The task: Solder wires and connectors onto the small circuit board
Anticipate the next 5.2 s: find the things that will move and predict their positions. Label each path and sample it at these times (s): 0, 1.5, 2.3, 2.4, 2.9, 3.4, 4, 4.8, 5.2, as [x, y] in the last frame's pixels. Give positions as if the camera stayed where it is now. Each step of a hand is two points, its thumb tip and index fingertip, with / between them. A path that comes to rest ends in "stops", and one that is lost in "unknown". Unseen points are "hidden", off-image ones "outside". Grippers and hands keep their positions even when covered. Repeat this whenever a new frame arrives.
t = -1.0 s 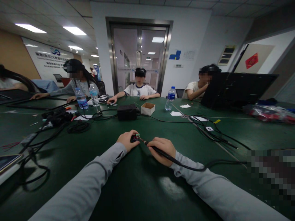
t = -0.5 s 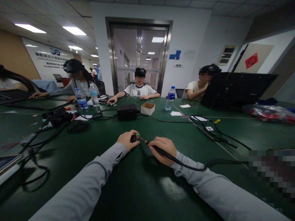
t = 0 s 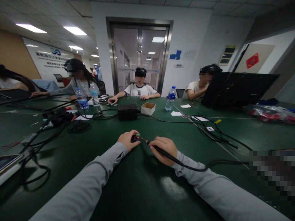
black cable bundle with green circuit board and colored wires: [135, 138] [52, 152] stops
coiled black cable with small circuit board: [79, 127] hidden [135, 142] [136, 141] [136, 144] [134, 147] stops
right hand: [152, 146]/[149, 147] [153, 144]/[151, 146] [154, 142]/[152, 143] [154, 141]/[152, 143] [155, 141]/[152, 142] [152, 146]/[149, 146] stops

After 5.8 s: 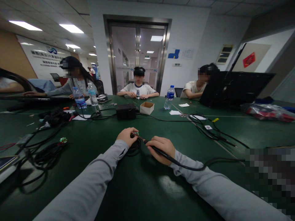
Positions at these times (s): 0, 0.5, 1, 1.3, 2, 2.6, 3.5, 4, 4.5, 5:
black corded soldering iron: [156, 149] [158, 149] [158, 149] [157, 149] [158, 149] [158, 148] [160, 144] stops
black cable bundle with green circuit board and colored wires: [49, 153] [49, 153] [49, 153] [49, 153] [49, 153] [49, 153] [49, 153] [75, 147] [93, 143] [134, 138]
coiled black cable with small circuit board: [133, 146] [133, 146] [133, 146] [133, 146] [133, 146] [133, 146] [116, 137] [80, 132] stops
left hand: [136, 137]/[138, 133] [136, 137]/[138, 133] [136, 136]/[138, 133] [136, 136]/[138, 133] [136, 136]/[138, 133] [136, 136]/[137, 133] [122, 143]/[124, 136] unknown
right hand: [149, 147]/[146, 146] [151, 146]/[148, 146] [150, 145]/[147, 145] [150, 147]/[147, 146] [150, 146]/[147, 146] [151, 145]/[148, 145] [152, 141]/[150, 142] stops

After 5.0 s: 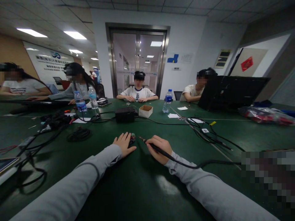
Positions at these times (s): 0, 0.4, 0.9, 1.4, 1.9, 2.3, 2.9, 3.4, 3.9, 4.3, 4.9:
left hand: [136, 147]/[130, 134] [138, 145]/[134, 130] [137, 145]/[138, 133] stops

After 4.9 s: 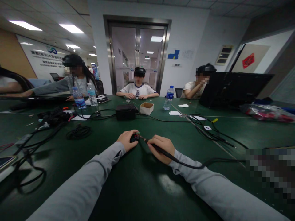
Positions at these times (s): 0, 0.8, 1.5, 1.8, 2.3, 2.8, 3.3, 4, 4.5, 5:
black corded soldering iron: [157, 148] [158, 147] [159, 145] [158, 142] [160, 146] [169, 153] [170, 151] [166, 152] [159, 153] [158, 153]
black cable bundle with green circuit board and colored wires: [134, 138] [134, 138] [123, 138] [108, 142] [80, 148] [48, 156] stops
coiled black cable with small circuit board: [79, 133] [79, 133] [79, 133] [79, 133] [79, 133] [106, 131] [136, 150] [133, 149] stops
left hand: [136, 142]/[138, 132] [136, 142]/[138, 133] [124, 143]/[127, 133] unknown
right hand: [150, 145]/[147, 145] [151, 143]/[149, 145] [152, 142]/[149, 143] [150, 139]/[148, 141] [151, 143]/[149, 145] [159, 151]/[156, 153] [163, 146]/[158, 149] [159, 148]/[154, 151] [152, 148]/[148, 152] [151, 149]/[146, 152]

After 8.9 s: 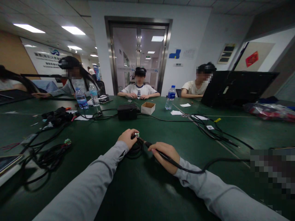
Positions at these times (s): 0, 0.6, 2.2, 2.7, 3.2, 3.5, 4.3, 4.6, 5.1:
black cable bundle with green circuit board and colored wires: [53, 155] [53, 155] [53, 155] [80, 150] [99, 146] [137, 139] stops
coiled black cable with small circuit board: [135, 149] [134, 149] [131, 146] [84, 130] stops
left hand: [135, 138]/[139, 134] [135, 138]/[138, 134] [134, 163]/[137, 149] unknown
right hand: [152, 149]/[149, 152] [153, 148]/[149, 152] [157, 145]/[152, 147] [156, 146]/[152, 148] [156, 146]/[152, 148] [157, 145]/[152, 148] [156, 146]/[151, 149] stops

